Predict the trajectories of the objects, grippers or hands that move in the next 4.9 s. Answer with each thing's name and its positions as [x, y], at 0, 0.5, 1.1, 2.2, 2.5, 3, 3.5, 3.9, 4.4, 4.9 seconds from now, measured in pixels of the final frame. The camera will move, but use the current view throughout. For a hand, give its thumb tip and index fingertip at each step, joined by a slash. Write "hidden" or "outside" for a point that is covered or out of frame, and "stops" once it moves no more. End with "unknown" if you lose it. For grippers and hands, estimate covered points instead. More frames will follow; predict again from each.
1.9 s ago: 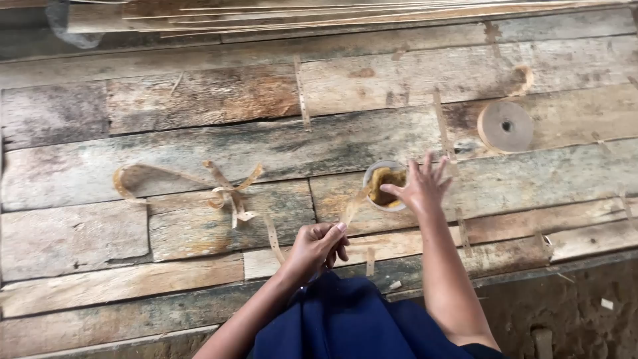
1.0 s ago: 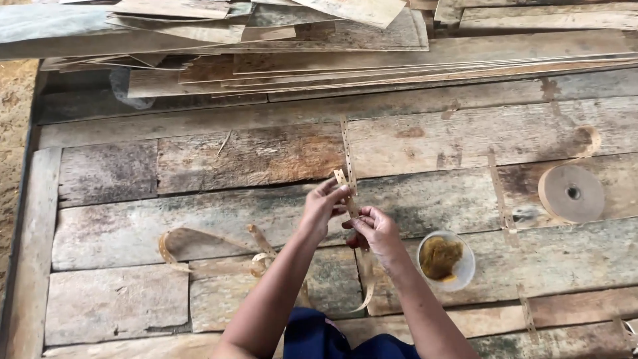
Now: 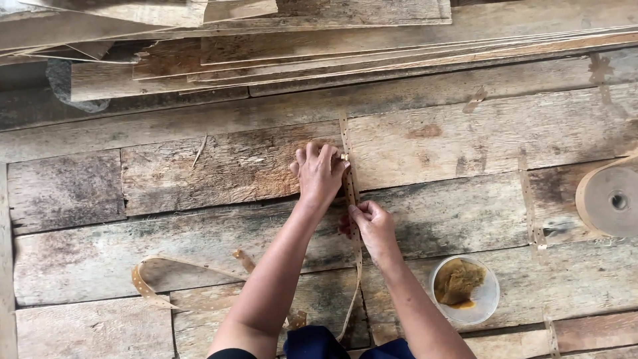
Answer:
long perforated brown paper tape strip: [357, 239] [358, 240] [360, 246] [358, 253] [353, 291] [361, 277] [365, 284] [366, 281] [368, 276] [364, 279]
left hand: [344, 165]/[335, 158] [342, 151]/[341, 140] [356, 192]/[356, 167] [358, 210]/[355, 166] [356, 210]/[355, 165] [362, 175]/[355, 134] [396, 157]/[389, 125] [364, 117]/[353, 94] [386, 132]/[381, 103] [388, 158]/[373, 128]
right hand: [351, 206]/[353, 212] [353, 208]/[353, 214] [353, 214]/[353, 216] [351, 218]/[352, 223] [327, 229]/[330, 233] [356, 214]/[374, 210] [367, 225]/[377, 210] [359, 218]/[376, 206] [362, 222]/[375, 209] [378, 218]/[382, 206]

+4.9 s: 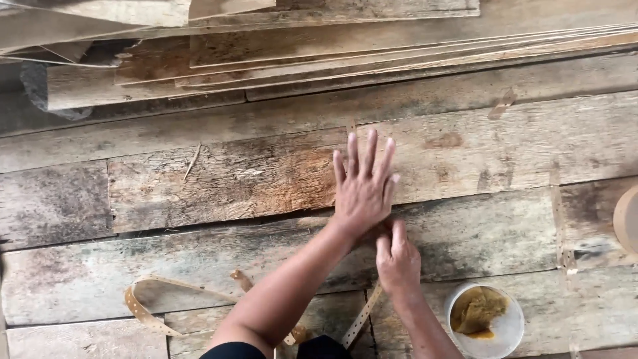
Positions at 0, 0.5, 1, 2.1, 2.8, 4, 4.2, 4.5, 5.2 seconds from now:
long perforated brown paper tape strip: [367, 309] [369, 310] [380, 318] [383, 331] [430, 304] [388, 161] [432, 154] [434, 142] [441, 136]
left hand: [401, 175]/[384, 139] [393, 186]/[392, 158] [418, 101]/[426, 75] [407, 302]/[419, 269] [399, 319]/[397, 329] [413, 104]/[421, 77] [417, 98]/[423, 73] [415, 90]/[420, 68] [418, 96]/[425, 74]
right hand: [385, 239]/[390, 224] [384, 242]/[385, 231] [383, 250]/[387, 241] [443, 293]/[449, 274] [528, 286]/[539, 267] [531, 39]/[563, 1] outside outside outside

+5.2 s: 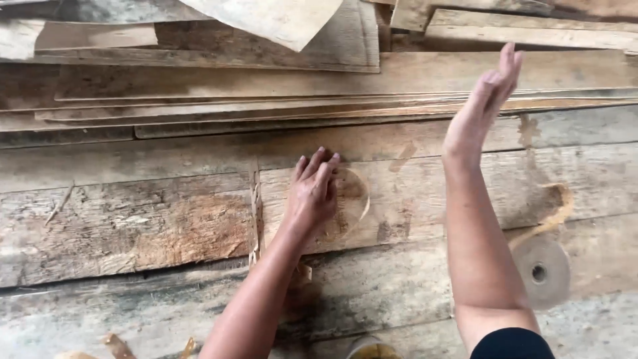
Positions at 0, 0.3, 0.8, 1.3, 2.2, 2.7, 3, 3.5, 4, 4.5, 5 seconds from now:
long perforated brown paper tape strip: [354, 219] [351, 231] outside outside outside outside outside outside outside outside outside
left hand: [333, 180]/[338, 160] [346, 183]/[352, 172] outside outside outside outside/[354, 351] outside/[348, 340] outside/[346, 346] outside/[341, 343] outside outside
right hand: [490, 80]/[506, 51] [442, 257]/[452, 224] outside outside outside outside/[369, 341] [396, 340]/[394, 334] [466, 358]/[466, 344] outside/[365, 353] outside/[369, 348] outside

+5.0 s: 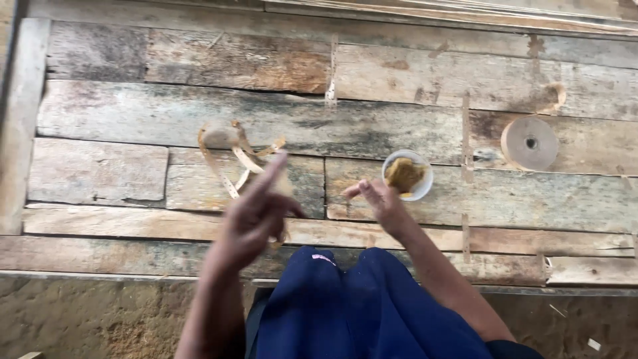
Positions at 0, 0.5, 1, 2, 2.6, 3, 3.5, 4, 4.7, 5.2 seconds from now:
long perforated brown paper tape strip: [309, 199] [293, 229] [294, 214] [352, 212] [350, 213] [351, 219] [354, 215] [352, 220] [354, 224] [355, 225]
left hand: [283, 207]/[282, 153] [282, 246]/[275, 202] [315, 186]/[329, 194] [339, 154]/[337, 151] [339, 159]/[333, 155] [337, 162]/[331, 153] [343, 163]/[348, 154] [345, 173]/[346, 157] [351, 187]/[347, 160] [353, 195]/[352, 180]
right hand: [362, 186]/[344, 194] [345, 165]/[334, 162] [336, 195]/[333, 202] [356, 218]/[354, 225] [353, 220]/[351, 227] [355, 223]/[352, 230] [355, 224]/[352, 231] [353, 228]/[351, 236] [353, 225]/[354, 234] [355, 223]/[354, 233]

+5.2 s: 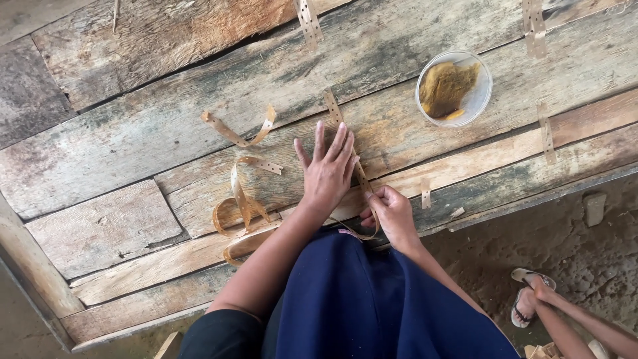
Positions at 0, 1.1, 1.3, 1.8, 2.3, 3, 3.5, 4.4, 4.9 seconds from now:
long perforated brown paper tape strip: [369, 199] [371, 207] [372, 207] [370, 210] [362, 216] [334, 218] [323, 218] [346, 180] [340, 184]
left hand: [358, 159]/[352, 133] [366, 174]/[354, 136] [369, 181]/[355, 136] [371, 188]/[354, 134] [371, 197]/[351, 133] [370, 194]/[352, 132] [360, 186]/[337, 130] [346, 169]/[345, 136] [335, 160]/[338, 125]
right hand: [369, 194]/[369, 203] [371, 198]/[374, 178] [370, 197]/[374, 178] [368, 197]/[372, 178] [369, 199]/[375, 192] [346, 208]/[346, 202] [355, 142]/[377, 121] [329, 109]/[365, 96] [342, 143]/[368, 117]

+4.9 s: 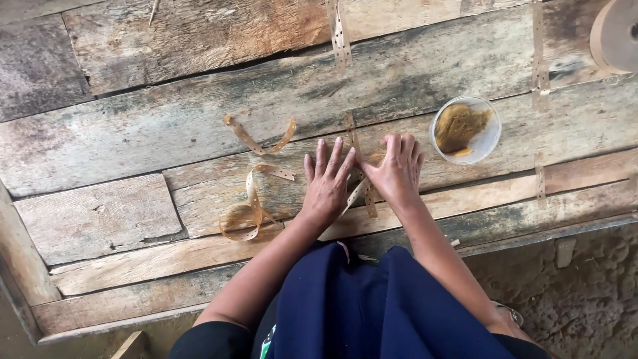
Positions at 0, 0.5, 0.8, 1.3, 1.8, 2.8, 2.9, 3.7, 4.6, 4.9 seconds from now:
long perforated brown paper tape strip: [349, 202] [354, 250] [347, 248] [349, 248] [358, 249] [368, 254] [369, 253] [348, 245] [340, 246] [342, 245]
left hand: [348, 180]/[356, 147] [366, 176]/[353, 129] [365, 175]/[352, 128] [366, 173]/[351, 127] [362, 159]/[351, 127] [373, 143]/[379, 114] [394, 141]/[394, 111] [393, 131]/[393, 100] [393, 112]/[392, 77] [384, 102]/[379, 66]
right hand: [355, 164]/[384, 143] [374, 195]/[402, 170] [366, 185]/[392, 149] [364, 209]/[395, 164] [401, 214]/[422, 195] [430, 218]/[420, 205] [422, 223]/[403, 211] [373, 214]/[372, 209] [373, 224]/[372, 218] [377, 223]/[375, 216]

